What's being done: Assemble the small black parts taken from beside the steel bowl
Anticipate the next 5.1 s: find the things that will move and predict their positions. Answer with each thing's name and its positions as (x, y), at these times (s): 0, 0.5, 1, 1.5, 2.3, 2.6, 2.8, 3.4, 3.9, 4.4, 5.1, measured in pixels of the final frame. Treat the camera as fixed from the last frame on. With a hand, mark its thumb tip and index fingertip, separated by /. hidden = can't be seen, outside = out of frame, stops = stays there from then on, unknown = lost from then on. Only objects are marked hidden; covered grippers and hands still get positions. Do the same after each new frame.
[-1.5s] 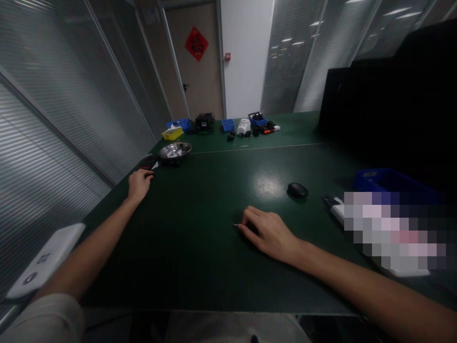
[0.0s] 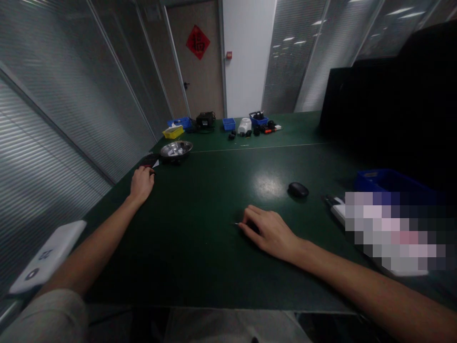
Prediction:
small black part: hidden hidden hidden (167, 168) (230, 222) (226, 220) (226, 220) (226, 219) (227, 221) (226, 221) (228, 217)
left hand: (154, 175)/(154, 173) (153, 174)/(153, 174) (153, 174)/(153, 174) (168, 171)/(169, 170) (229, 227)/(232, 222) (230, 225)/(234, 220) (231, 225)/(234, 222) (231, 224)/(234, 221) (234, 226)/(236, 222) (234, 227)/(237, 223) (232, 219)/(235, 215)

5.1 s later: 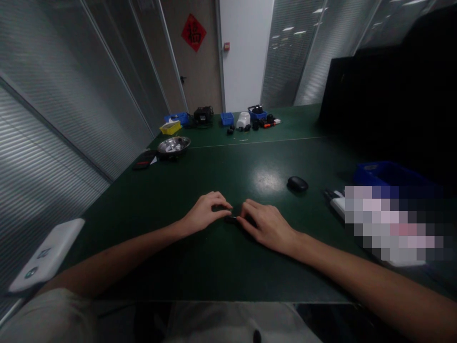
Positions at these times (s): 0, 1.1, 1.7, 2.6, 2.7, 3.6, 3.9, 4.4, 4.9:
small black part: (226, 212) (193, 179) (151, 169) hidden hidden hidden hidden hidden hidden
small black part: hidden hidden hidden hidden hidden hidden (155, 169) (189, 177) (225, 214)
left hand: (231, 214)/(233, 210) (196, 183)/(199, 174) (156, 171)/(154, 168) (154, 171)/(156, 170) (154, 171)/(156, 170) (155, 171)/(156, 170) (156, 171)/(156, 171) (192, 181)/(192, 179) (228, 220)/(233, 211)

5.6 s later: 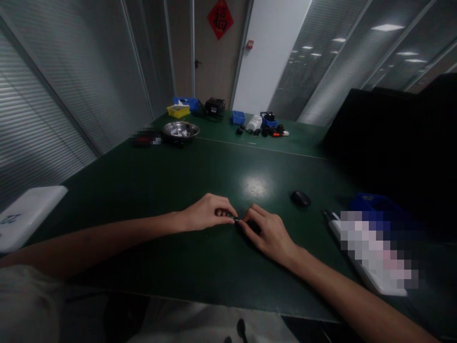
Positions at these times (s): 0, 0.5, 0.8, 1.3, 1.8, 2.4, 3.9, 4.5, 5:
small black part: (228, 215) (229, 219) (229, 219) (224, 209) (179, 159) (158, 151) hidden hidden hidden
small black part: hidden hidden hidden hidden hidden hidden (158, 149) (226, 211) (229, 215)
left hand: (234, 224)/(238, 219) (231, 213)/(234, 207) (229, 211)/(233, 205) (226, 216)/(233, 211) (183, 163)/(185, 156) (162, 152)/(164, 151) (160, 153)/(161, 152) (230, 215)/(231, 216) (232, 225)/(240, 215)

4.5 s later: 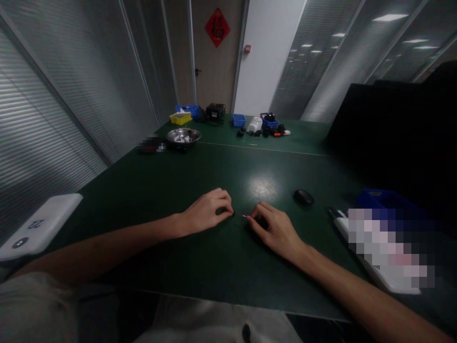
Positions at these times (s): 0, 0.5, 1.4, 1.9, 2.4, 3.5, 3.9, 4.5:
left hand: (232, 216)/(233, 216) (234, 225)/(241, 215) (235, 226)/(236, 222) (234, 227)/(237, 219) (233, 227)/(236, 220) (232, 210)/(234, 205) (230, 209)/(237, 205) (230, 221)/(237, 216)

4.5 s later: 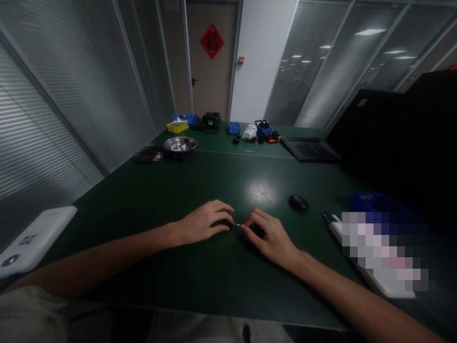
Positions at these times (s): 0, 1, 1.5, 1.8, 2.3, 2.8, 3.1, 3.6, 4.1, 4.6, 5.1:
small black part: (226, 224) (167, 170) (158, 166) hidden hidden hidden hidden hidden hidden hidden hidden
small black part: hidden hidden hidden hidden (204, 189) (229, 227) (230, 229) (228, 228) (226, 228) (227, 227) (228, 232)
left hand: (228, 230)/(235, 225) (169, 172)/(173, 168) (160, 166)/(162, 166) (159, 167)/(160, 166) (202, 192)/(204, 190) (232, 235)/(237, 228) (233, 236)/(239, 230) (233, 236)/(236, 231) (233, 236)/(238, 232) (234, 234)/(239, 231) (232, 224)/(234, 224)

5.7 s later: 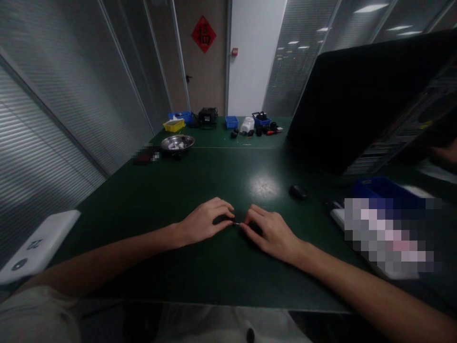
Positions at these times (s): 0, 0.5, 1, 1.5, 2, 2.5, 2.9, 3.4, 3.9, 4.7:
small black part: (227, 219) (190, 175) (160, 167) hidden hidden hidden hidden hidden hidden hidden
small black part: hidden hidden hidden hidden hidden hidden hidden (159, 166) (161, 167) (231, 218)
left hand: (231, 224)/(236, 220) (193, 178)/(196, 172) (165, 167)/(166, 166) (163, 168)/(167, 167) (162, 168)/(165, 166) (163, 168)/(165, 166) (162, 168)/(163, 167) (163, 167)/(164, 167) (166, 167)/(165, 164) (234, 226)/(238, 220)

